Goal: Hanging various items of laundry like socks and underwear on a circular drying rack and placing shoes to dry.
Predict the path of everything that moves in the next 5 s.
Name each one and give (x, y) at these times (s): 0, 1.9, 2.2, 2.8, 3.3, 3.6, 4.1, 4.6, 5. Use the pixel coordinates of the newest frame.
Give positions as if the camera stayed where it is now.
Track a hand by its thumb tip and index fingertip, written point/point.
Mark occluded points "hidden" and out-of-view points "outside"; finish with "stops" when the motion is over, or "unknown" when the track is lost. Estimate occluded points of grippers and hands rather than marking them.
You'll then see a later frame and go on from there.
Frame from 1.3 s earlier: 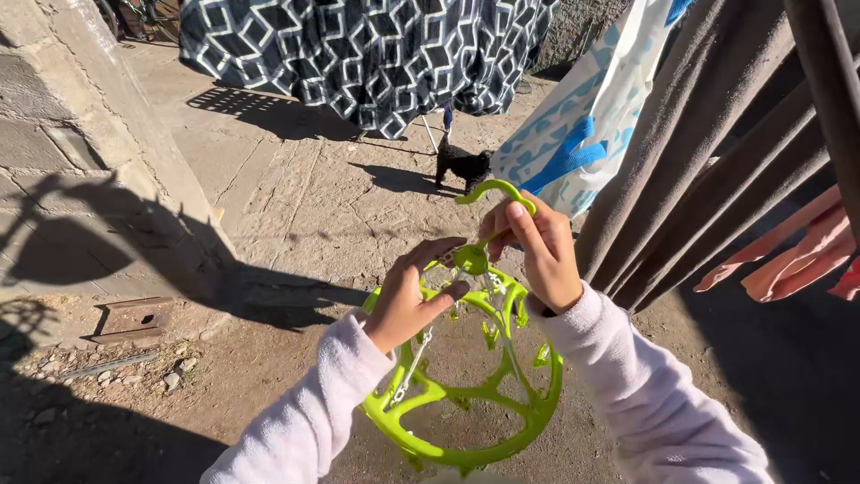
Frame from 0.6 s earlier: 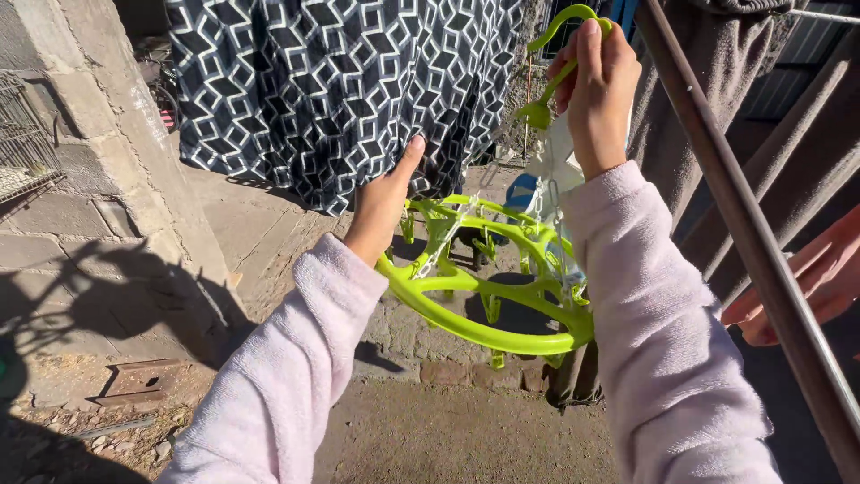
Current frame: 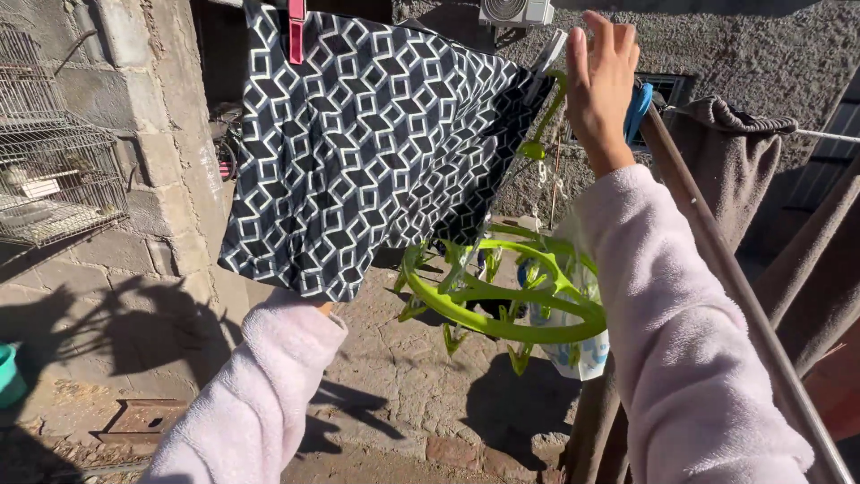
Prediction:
green round clip hanger: (508, 276) (367, 280) (367, 280) hidden hidden hidden hidden hidden hidden
black and white patterned underwear: (370, 148) outside outside outside (339, 371) (365, 327) (410, 265) (443, 236) (435, 216)
left hand: (360, 198)/(346, 170) outside outside outside (319, 361)/(318, 361) (356, 304)/(363, 310) (394, 257)/(397, 262) (418, 236)/(424, 239) (419, 203)/(419, 208)

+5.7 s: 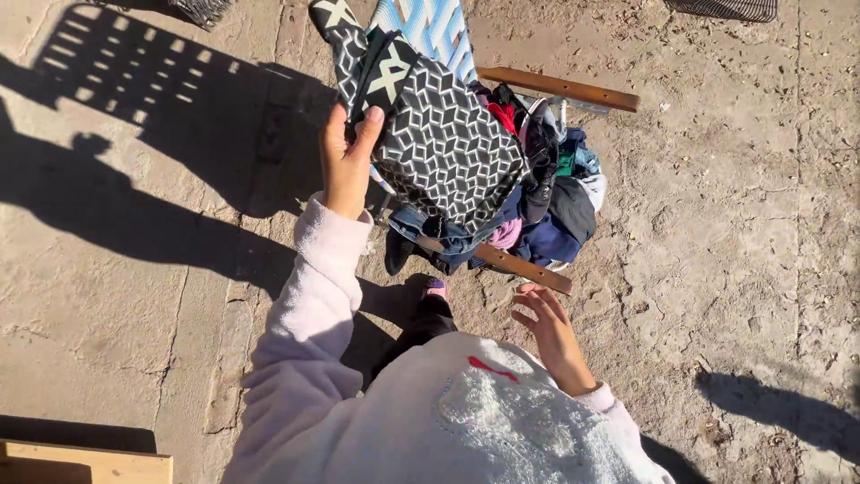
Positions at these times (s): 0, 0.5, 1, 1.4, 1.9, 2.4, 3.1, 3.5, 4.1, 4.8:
black and white patterned underwear: (433, 134) (384, 64) (391, 85) stops
black sneaker with pink and white sole: (539, 186) (539, 186) (539, 186) (539, 186) (539, 186) (553, 166) (605, 163) (643, 117) outside outside
left hand: (378, 116)/(374, 115) (378, 97)/(342, 59) (571, 226)/(568, 212) (624, 252)/(619, 241) (580, 177)/(576, 158) (567, 171)/(562, 170) (605, 152)/(592, 154) (642, 136)/(642, 137) outside outside
right hand: (535, 297)/(523, 292) (556, 242)/(543, 240) (673, 264)/(659, 265) (821, 283)/(804, 284) (809, 222)/(789, 231) (775, 151)/(761, 161) (850, 116)/(834, 127) outside/(847, 121) outside outside

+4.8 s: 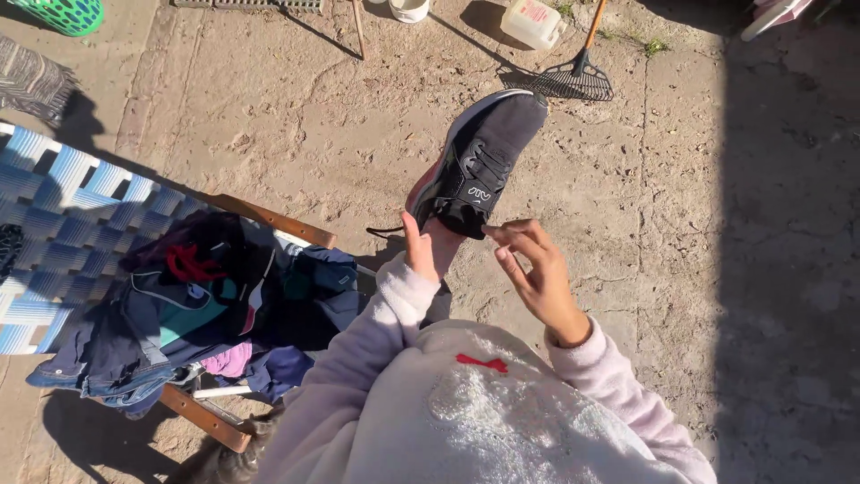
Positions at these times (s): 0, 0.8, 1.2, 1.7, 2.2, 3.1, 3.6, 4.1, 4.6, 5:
black sneaker with pink and white sole: (477, 161) (558, 18) outside outside outside outside outside outside outside hidden
left hand: (401, 212)/(460, 192) (473, 48)/(528, 51) outside outside outside outside outside outside outside outside
right hand: (490, 255)/(482, 238) (540, 55)/(553, 48) outside outside outside outside outside outside outside outside

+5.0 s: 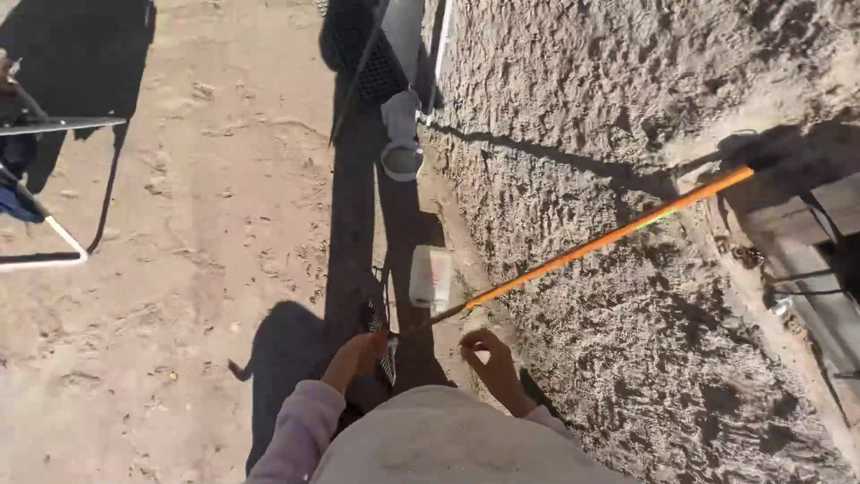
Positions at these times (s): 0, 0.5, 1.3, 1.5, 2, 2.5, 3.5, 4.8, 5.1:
left hand: (369, 328)/(384, 333) (109, 421)/(141, 413) outside outside outside outside outside outside outside
right hand: (462, 349)/(463, 340) (186, 347)/(182, 337) outside outside outside outside outside outside outside

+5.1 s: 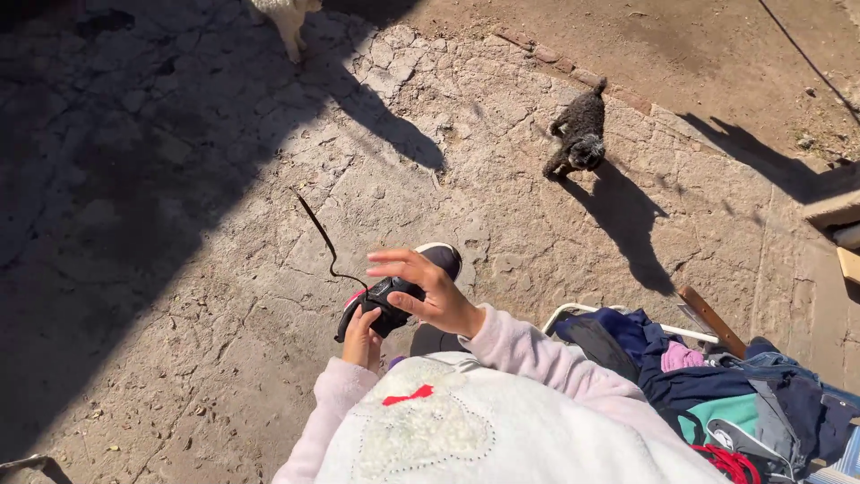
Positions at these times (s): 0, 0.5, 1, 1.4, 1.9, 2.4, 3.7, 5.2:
black sneaker with pink and white sole: (400, 289) (170, 276) (61, 372) outside outside outside (89, 480) (51, 403)
left hand: (375, 310)/(377, 295) (209, 322)/(189, 318) (139, 357)/(116, 371) outside outside outside (58, 481)/(83, 477) outside
right hand: (389, 300)/(373, 275) (217, 303)/(188, 294) (51, 379)/(20, 375) outside outside outside outside outside

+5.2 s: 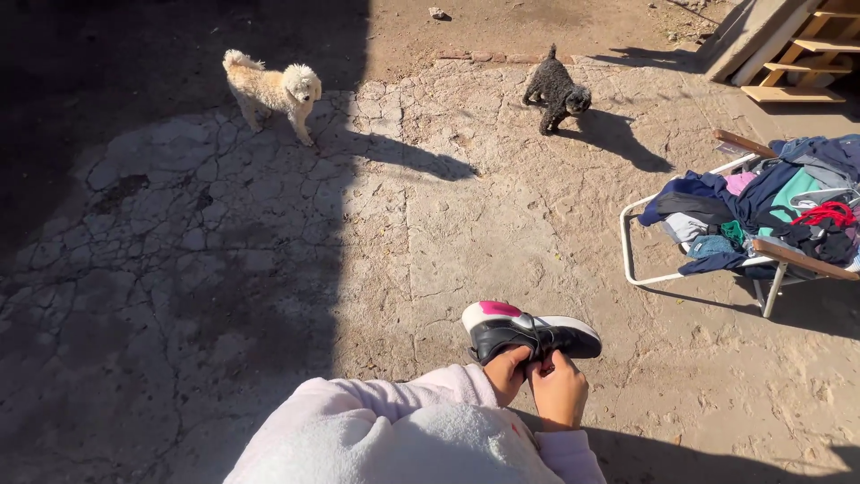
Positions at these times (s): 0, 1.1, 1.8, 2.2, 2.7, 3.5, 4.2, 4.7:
black sneaker with pink and white sole: (529, 335) (535, 336) (542, 342) (563, 346) (565, 320) outside outside outside
left hand: (522, 370)/(535, 360) (523, 366)/(516, 343) (524, 375)/(528, 341) (534, 374)/(550, 339) (555, 346)/(558, 318) outside outside outside
right hand: (537, 362)/(548, 365) (523, 357)/(532, 366) (535, 351)/(534, 359) (561, 351)/(558, 360) (559, 339)/(559, 341) outside outside outside

